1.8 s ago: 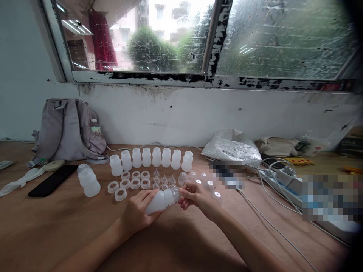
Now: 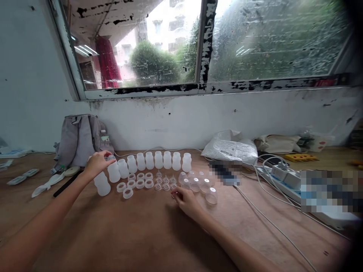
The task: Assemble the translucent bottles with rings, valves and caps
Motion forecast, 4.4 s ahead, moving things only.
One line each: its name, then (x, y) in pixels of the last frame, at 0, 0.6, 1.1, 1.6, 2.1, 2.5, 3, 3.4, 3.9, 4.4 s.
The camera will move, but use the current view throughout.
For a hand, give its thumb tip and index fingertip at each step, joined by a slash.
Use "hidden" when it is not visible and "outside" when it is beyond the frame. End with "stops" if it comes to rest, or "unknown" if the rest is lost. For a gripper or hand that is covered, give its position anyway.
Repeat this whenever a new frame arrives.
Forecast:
translucent screw ring: (128, 193) (128, 193) (128, 193) (128, 193) (129, 193) (148, 193) (164, 201) (164, 199) (165, 200) (167, 197)
clear silicone nipple valve: (174, 194) (174, 194) (174, 195) (174, 195) (174, 195) (166, 201) (164, 199) (165, 198) (165, 199) (167, 195)
left hand: (115, 159)/(111, 156) (113, 162)/(109, 160) (113, 164)/(109, 160) (114, 163)/(109, 157) (133, 194)/(131, 192) (148, 197)/(148, 195) (168, 208)/(166, 197) (169, 209)/(166, 196) (169, 198)/(166, 195) (169, 191)/(167, 192)
right hand: (175, 194)/(171, 196) (176, 195)/(172, 197) (175, 195)/(172, 197) (176, 194)/(173, 196) (176, 195)/(177, 194) (170, 202)/(165, 196) (175, 196)/(170, 192) stops

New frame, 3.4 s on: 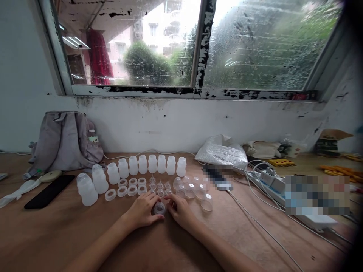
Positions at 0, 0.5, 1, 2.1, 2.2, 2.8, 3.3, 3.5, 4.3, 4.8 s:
translucent baby bottle: (113, 174) (113, 174) (113, 174) (113, 174) (113, 174) (113, 174) (113, 172) (116, 177) (154, 201) (157, 200)
translucent screw ring: (159, 209) (160, 210) (163, 206) (163, 198) (160, 197) (163, 196) (161, 198) (161, 198) (165, 185) (165, 190)
clear silicone nipple valve: (159, 207) (160, 208) (162, 204) (163, 195) (160, 195) (163, 193) (161, 193) (160, 193) (165, 184) (168, 187)
left hand: (164, 219)/(161, 205) (165, 208)/(161, 204) (164, 200)/(162, 201) (161, 204)/(162, 198) (158, 201)/(160, 197) (161, 199)/(162, 195) (118, 175)/(113, 168) (122, 174)/(121, 172) (163, 199)/(155, 183) (163, 203)/(162, 189)
right hand: (170, 205)/(165, 201) (171, 205)/(165, 201) (172, 205)/(165, 197) (167, 198)/(166, 197) (165, 197)/(164, 195) (167, 195)/(167, 194) (166, 198)/(165, 196) (166, 197)/(164, 193) (173, 182)/(167, 177) (171, 187)/(169, 179)

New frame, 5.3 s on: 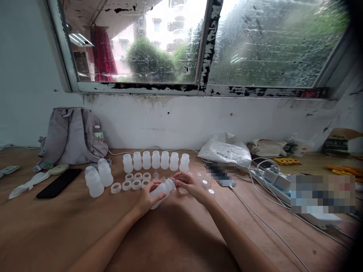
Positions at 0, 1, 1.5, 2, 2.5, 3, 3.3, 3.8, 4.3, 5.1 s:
translucent baby bottle: (159, 194) (158, 194) (156, 194) (156, 195) (156, 196) (156, 195) (157, 195) (157, 198) (157, 196) (167, 205)
left hand: (165, 194)/(163, 184) (163, 194)/(163, 185) (162, 193)/(162, 185) (162, 194)/(163, 186) (163, 195)/(163, 186) (163, 193)/(163, 185) (163, 194)/(163, 186) (164, 197)/(164, 188) (163, 192)/(164, 186) (173, 199)/(174, 200)
right hand: (176, 181)/(175, 179) (176, 181)/(178, 185) (175, 182)/(175, 182) (175, 182)/(176, 185) (176, 181)/(177, 186) (176, 183)/(175, 182) (176, 183)/(175, 182) (173, 179)/(180, 193) (174, 177)/(176, 187) (169, 181)/(169, 186)

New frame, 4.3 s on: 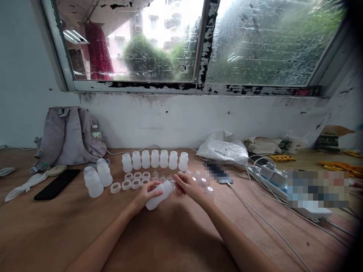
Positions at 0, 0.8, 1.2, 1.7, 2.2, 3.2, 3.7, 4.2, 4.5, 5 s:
translucent baby bottle: (157, 196) (167, 205) (166, 193) (159, 191) (163, 195) (164, 190) (167, 196) (162, 200) (161, 204) (116, 168)
clear dome cap: (180, 176) (180, 176) (180, 177) (180, 179) (173, 179) (170, 179) (172, 180) (163, 187) (160, 183) (114, 155)
translucent screw ring: (168, 186) (172, 190) (170, 181) (163, 179) (170, 184) (168, 183) (170, 184) (163, 190) (161, 191) (115, 160)
clear silicone nipple valve: (172, 183) (172, 178) (171, 175) (164, 173) (172, 178) hidden hidden hidden hidden hidden
left hand: (163, 192)/(164, 186) (174, 198)/(174, 199) (171, 193)/(169, 186) (165, 188)/(162, 183) (170, 196)/(167, 187) (171, 195)/(166, 187) (168, 200)/(164, 181) (167, 208)/(161, 179) (163, 181)/(160, 175) (122, 153)/(115, 152)
right hand: (174, 177)/(176, 186) (169, 180)/(169, 185) (175, 173)/(173, 173) (182, 176)/(184, 175) (179, 172)/(175, 170) (173, 173)/(173, 178) (175, 181)/(174, 172) (169, 197)/(170, 184) (174, 190)/(173, 180) (174, 188)/(170, 184)

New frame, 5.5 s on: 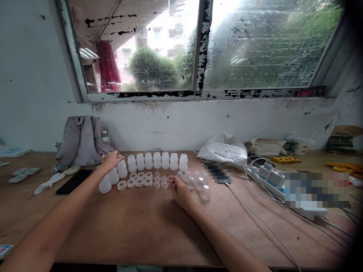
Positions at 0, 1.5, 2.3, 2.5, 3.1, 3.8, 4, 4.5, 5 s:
translucent baby bottle: (132, 164) (132, 164) (132, 164) (132, 164) (132, 164) (132, 164) (132, 164) (132, 162) (160, 187)
translucent screw ring: (148, 182) (160, 193) (161, 187) (168, 184) (169, 185) (171, 186) (173, 182) (171, 183) (172, 179)
clear silicone nipple valve: (164, 184) (160, 191) (161, 185) (166, 182) (168, 183) (171, 183) (172, 180) (170, 181) (172, 178)
left hand: (125, 156)/(119, 156) (163, 198)/(163, 185) (161, 180)/(163, 183) (165, 177)/(166, 179) (168, 188)/(167, 186) (170, 190)/(171, 187) (158, 172)/(158, 168) (137, 162)/(136, 161) (161, 179)/(160, 173)
right hand: (172, 183)/(169, 180) (172, 187)/(167, 186) (167, 191)/(163, 183) (169, 184)/(169, 183) (172, 184)/(173, 184) (175, 184)/(172, 181) (176, 184)/(171, 178) (173, 185)/(168, 178) (175, 175)/(172, 172)

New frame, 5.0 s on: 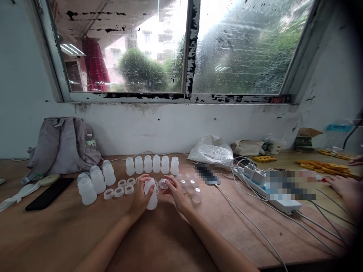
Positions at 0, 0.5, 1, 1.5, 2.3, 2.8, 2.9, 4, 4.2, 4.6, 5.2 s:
translucent baby bottle: (151, 194) (158, 192) (156, 195) (156, 199) (158, 200) (158, 195) (158, 197) (157, 191) (158, 193) stops
clear dome cap: hidden hidden hidden hidden hidden hidden hidden (179, 174) (171, 179) (168, 183) (166, 184)
left hand: (153, 185)/(151, 178) (165, 200)/(159, 186) (159, 192)/(161, 190) (158, 191)/(163, 197) (163, 198)/(164, 196) (164, 196)/(162, 189) (163, 193)/(162, 190) (162, 197)/(158, 185) (163, 200)/(161, 187) stops
right hand: (167, 179)/(164, 177) (167, 180)/(167, 171) (168, 178)/(165, 175) (168, 178)/(171, 184) (168, 179)/(172, 189) (165, 183)/(163, 182) (166, 182)/(162, 180) (182, 169)/(183, 169) (177, 173)/(176, 172) (172, 176)/(169, 177) (170, 179)/(168, 180)

